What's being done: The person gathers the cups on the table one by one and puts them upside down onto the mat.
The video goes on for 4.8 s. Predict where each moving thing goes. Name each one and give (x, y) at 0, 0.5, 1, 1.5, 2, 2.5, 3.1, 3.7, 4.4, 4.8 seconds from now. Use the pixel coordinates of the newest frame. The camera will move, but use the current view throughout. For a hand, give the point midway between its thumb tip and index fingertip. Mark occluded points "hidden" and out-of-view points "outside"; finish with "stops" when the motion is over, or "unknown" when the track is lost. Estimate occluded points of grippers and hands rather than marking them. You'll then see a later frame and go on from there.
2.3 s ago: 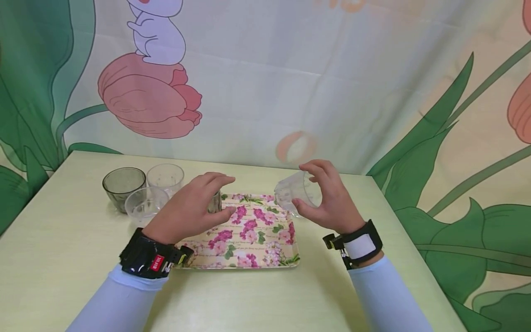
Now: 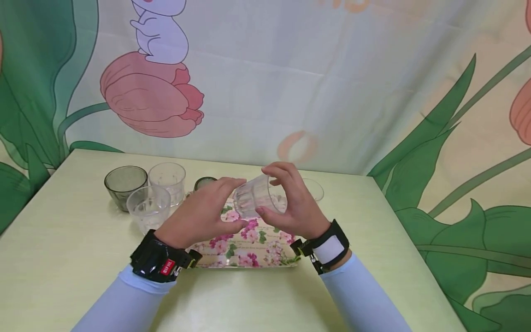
clear faceted glass cup: (257, 196) (255, 197) (254, 197) (255, 197) (254, 197) (251, 196) (245, 195) (243, 197) stops
right hand: (255, 187) (254, 187) (254, 189) (262, 190) (260, 192) (259, 192) (267, 184) (272, 183) stops

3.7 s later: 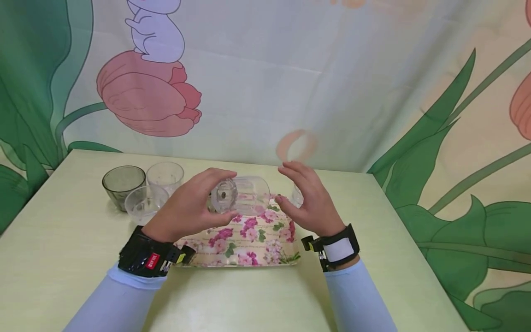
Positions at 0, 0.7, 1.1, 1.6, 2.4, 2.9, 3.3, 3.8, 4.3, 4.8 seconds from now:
left hand: (234, 192) (237, 192) (242, 190) stops

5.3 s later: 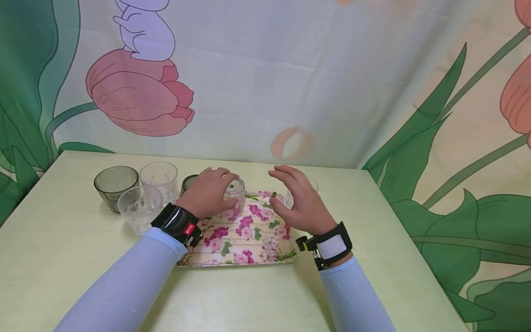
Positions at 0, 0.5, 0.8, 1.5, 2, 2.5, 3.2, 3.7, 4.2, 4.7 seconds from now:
right hand: (264, 184) (264, 183) (264, 183) (263, 183) (263, 184) (263, 185) (263, 185) (261, 185) (267, 178) (275, 175)

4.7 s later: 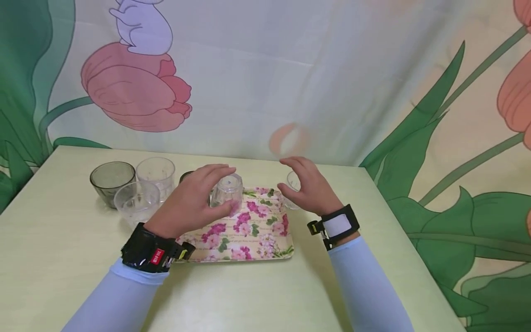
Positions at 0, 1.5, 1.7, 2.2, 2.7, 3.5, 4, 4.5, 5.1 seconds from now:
right hand: (273, 172) (277, 175) (277, 175) (276, 177) (276, 178) (280, 178) stops

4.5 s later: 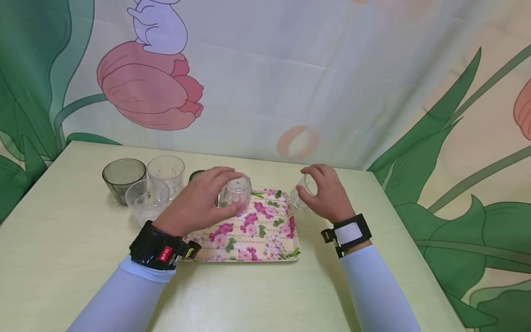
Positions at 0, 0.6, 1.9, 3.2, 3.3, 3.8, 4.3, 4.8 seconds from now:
clear faceted glass cup: (304, 192) (300, 189) (273, 187) (253, 192) (253, 192) (256, 189) stops
right hand: (291, 178) (288, 176) (267, 176) (253, 182) (253, 182) (259, 184) (264, 188) (264, 189)

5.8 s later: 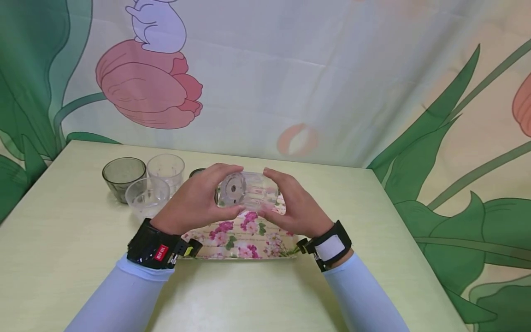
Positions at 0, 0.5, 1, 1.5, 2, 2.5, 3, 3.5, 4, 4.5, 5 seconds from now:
clear faceted glass cup: (249, 191) (247, 192) (243, 192) (241, 192) (243, 194) (257, 193) (266, 192) (271, 193) stops
left hand: (240, 186) (242, 185) (239, 184) (240, 185) (244, 186) (257, 185) (266, 183) (270, 185) stops
right hand: (257, 189) (254, 192) (265, 183) (277, 175) (276, 177) (278, 176) stops

